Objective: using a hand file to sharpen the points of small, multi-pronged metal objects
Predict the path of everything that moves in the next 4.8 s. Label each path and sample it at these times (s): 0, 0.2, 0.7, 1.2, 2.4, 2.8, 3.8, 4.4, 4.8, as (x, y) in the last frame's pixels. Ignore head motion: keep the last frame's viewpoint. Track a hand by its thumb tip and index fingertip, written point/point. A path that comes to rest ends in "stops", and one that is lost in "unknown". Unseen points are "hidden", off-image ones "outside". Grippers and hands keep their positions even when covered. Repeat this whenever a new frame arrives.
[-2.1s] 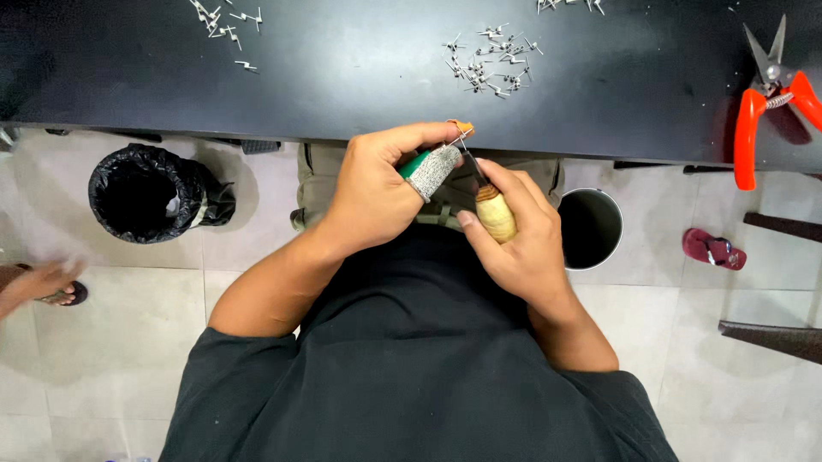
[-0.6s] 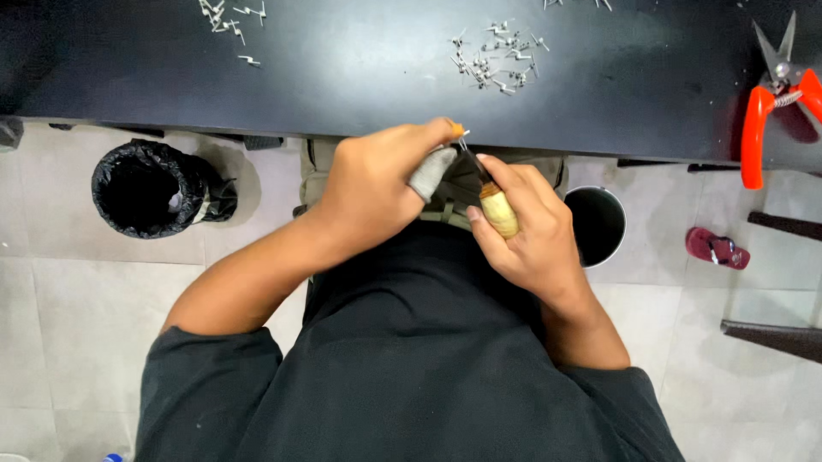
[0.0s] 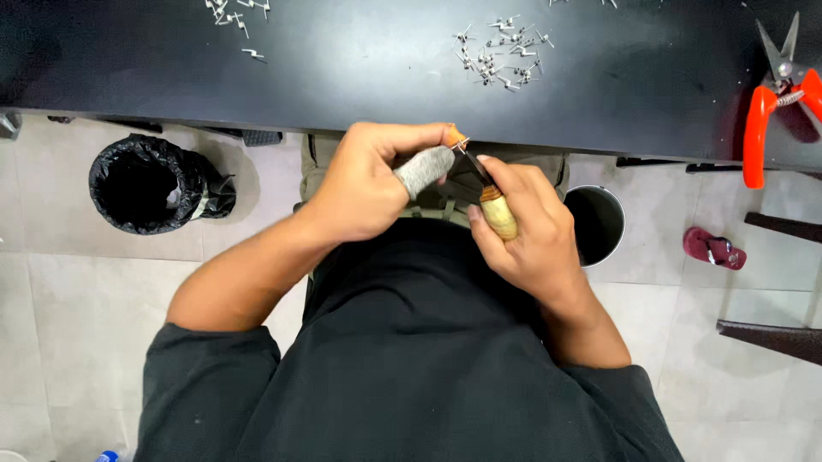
hand file with bulbous yellow taped handle: (495, 204) (495, 206) (495, 210) (498, 208) (485, 213) (480, 225) (596, 20) (670, 98) (570, 182)
green-handled pin vise: (403, 162) (406, 163) (412, 166) (406, 164) (413, 172) (407, 169) (193, 57) (428, 184) (464, 201)
left hand: (451, 164)/(471, 147) (425, 151)/(458, 135) (449, 159)/(465, 138) (445, 159)/(453, 136) (440, 168)/(456, 152) (440, 163)/(453, 149) (198, 69)/outside (466, 181)/(474, 163) (488, 197)/(507, 181)
right hand: (474, 207)/(481, 162) (473, 207)/(480, 163) (473, 217)/(480, 169) (471, 216)/(480, 166) (459, 222)/(469, 174) (460, 236)/(468, 186) (563, 40)/(574, 23) (609, 126)/(648, 68) (501, 188)/(540, 159)

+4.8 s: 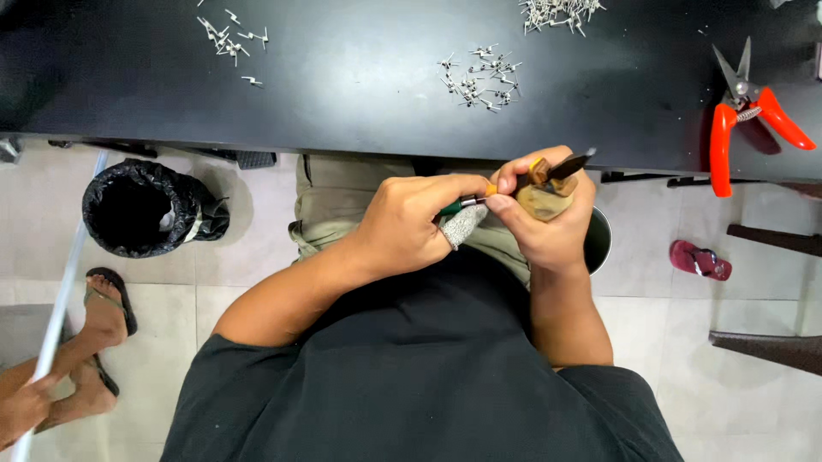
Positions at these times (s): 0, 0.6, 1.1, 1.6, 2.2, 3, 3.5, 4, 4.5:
hand file with bulbous yellow taped handle: (550, 189) (488, 209) (481, 209) (476, 208) stops
green-handled pin vise: (451, 208) (408, 172) (410, 176) (403, 175) (395, 175) hidden hidden (400, 171) (396, 171)
left hand: (472, 204)/(490, 188) (452, 165)/(457, 140) (445, 168)/(457, 150) (411, 149)/(440, 137) (439, 173)/(452, 158) (404, 153)/(441, 137) (416, 153)/(440, 142) (429, 157)/(446, 141) (435, 168)/(448, 149)
right hand: (485, 196)/(521, 167) (453, 215)/(474, 164) (456, 215)/(468, 170) (457, 211)/(467, 169) (456, 213)/(464, 172) (454, 214)/(464, 172) (453, 212)/(462, 170) stops

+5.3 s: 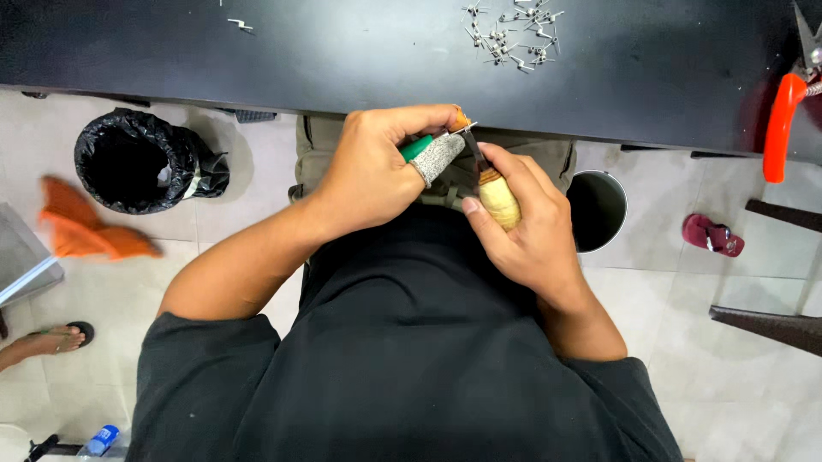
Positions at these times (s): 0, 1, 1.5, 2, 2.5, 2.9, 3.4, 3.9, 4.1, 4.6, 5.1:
hand file with bulbous yellow taped handle: (496, 191) (505, 201) (500, 206) (539, 263) (533, 276) (648, 81) (729, 44) stops
green-handled pin vise: (416, 148) (416, 169) (411, 171) hidden hidden hidden (477, 154) (509, 165) (512, 172) (508, 171) (465, 147)
orange-handled snips: (809, 82) (809, 82) (809, 82) (809, 82) (809, 82) (809, 82) outside (616, 207) (601, 198) (591, 199) outside
small pronged metal piece: (467, 127) (453, 140) hidden hidden hidden hidden hidden hidden hidden hidden hidden
left hand: (453, 146)/(467, 126) (446, 151)/(442, 118) (444, 149)/(447, 134) (437, 260)/(435, 250) (435, 256)/(428, 263) (446, 234)/(442, 232) (497, 119)/(516, 120) (541, 100)/(538, 93) (545, 111)/(531, 109) (542, 108)/(525, 114) (488, 75)/(487, 83)
right hand: (468, 197)/(481, 147) (474, 202)/(481, 153) (487, 196)/(484, 153) (511, 238)/(501, 232) (505, 244)/(491, 243) (611, 101)/(652, 24) outside (535, 219)/(577, 126) (521, 214)/(564, 123) (514, 208)/(558, 129) (779, 121)/outside

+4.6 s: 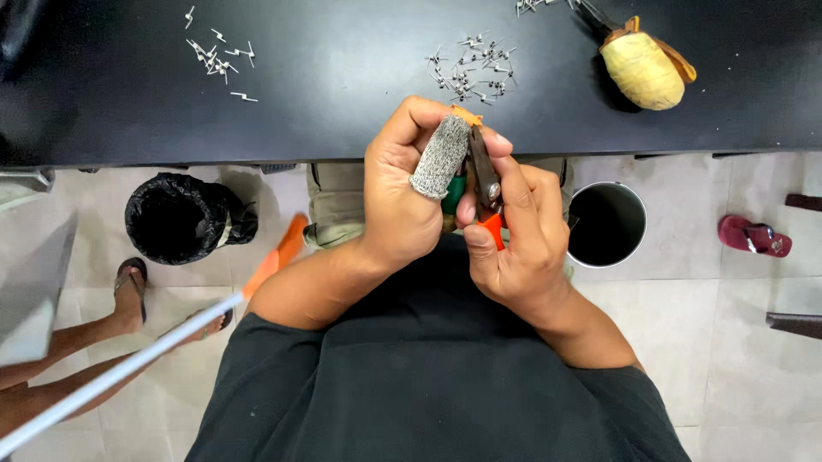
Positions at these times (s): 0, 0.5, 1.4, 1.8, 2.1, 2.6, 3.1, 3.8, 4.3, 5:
hand file with bulbous yellow taped handle: (636, 60) (636, 60) (735, 32) (579, 60) (529, 52) (601, 104) (571, 161) (574, 177) (518, 172) (485, 202)
green-handled pin vise: (453, 193) (421, 176) (211, 100) (363, 137) (385, 143) hidden hidden hidden hidden (400, 167)
orange-handled snips: (489, 209) (732, 88) (737, 46) stops
small pronged metal piece: hidden hidden hidden hidden hidden hidden (498, 162) (502, 171) (479, 157) (447, 138)
left hand: (472, 137)/(461, 143) (429, 115)/(431, 121) (244, 78)/(206, 41) (392, 124)/(396, 95) (412, 127)/(418, 103) (450, 150)/(462, 139) (434, 174)/(479, 161) (451, 178)/(481, 168) (443, 143)/(459, 118) (445, 158)/(454, 133)
right hand: (473, 225)/(504, 152) (703, 121)/(755, 57) outside (546, 79)/(559, 40) (528, 74)/(520, 45) (533, 108)/(571, 76) (509, 160)/(545, 134) (513, 164)/(553, 147) (474, 186)/(533, 115) (460, 207)/(469, 158)

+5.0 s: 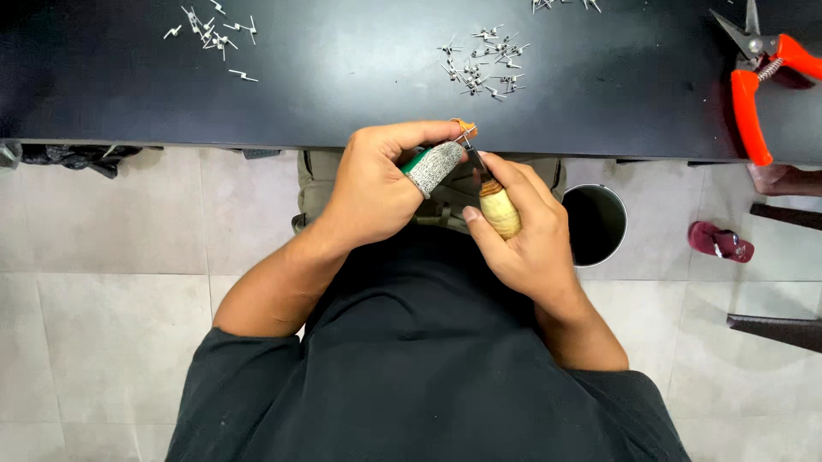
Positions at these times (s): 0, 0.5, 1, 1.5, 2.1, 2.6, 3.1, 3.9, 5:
hand file with bulbous yellow taped handle: (496, 201) (494, 201) (491, 212) (492, 208) (490, 209) (495, 206) (492, 208) (501, 209) (511, 237)
green-handled pin vise: (414, 162) hidden hidden hidden (412, 172) (416, 178) hidden hidden (413, 260)
small pronged metal piece: (464, 135) (468, 122) (459, 141) (461, 144) (460, 152) (455, 140) (452, 147) hidden (422, 266)
left hand: (461, 155)/(471, 130) (413, 146)/(458, 120) (423, 153)/(452, 137) (453, 164)/(465, 142) (451, 170)/(460, 148) (431, 153)/(448, 142) (430, 165)/(446, 154) (416, 178)/(421, 174) (416, 260)/(406, 269)
right hand: (469, 205)/(481, 155) (471, 205)/(480, 157) (466, 211)/(472, 163) (470, 212)/(477, 164) (463, 215)/(471, 166) (470, 216)/(477, 164) (468, 218)/(472, 167) (494, 203)/(481, 171) (494, 228)/(485, 218)

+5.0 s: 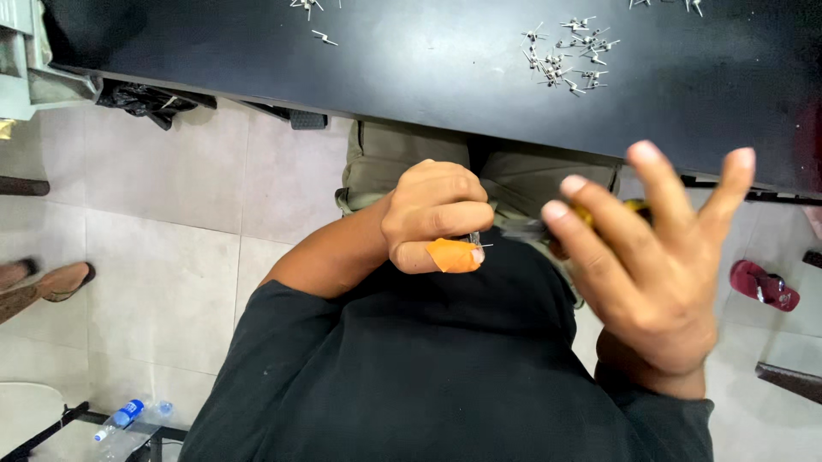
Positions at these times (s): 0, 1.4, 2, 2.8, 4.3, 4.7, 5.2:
hand file with bulbous yellow taped handle: (578, 231) (713, 41) (638, 185) (554, 207) stops
green-handled pin vise: (474, 237) (481, 167) (525, 190) (484, 155) (471, 156) (472, 157) (481, 163)
small pronged metal piece: hidden hidden hidden (539, 130) (529, 138) stops
left hand: (476, 238)/(467, 245) (505, 167)/(525, 135) (542, 186)/(568, 174) (528, 154)/(540, 131) (513, 153)/(529, 136) (506, 157)/(520, 140) (490, 149)/(516, 140)
right hand: (560, 220)/(553, 208) (638, 44)/(679, 16) (564, 184)/(606, 156) (524, 207)/(549, 157) (524, 209)/(538, 160) (517, 213)/(532, 164) (521, 216)/(535, 163)

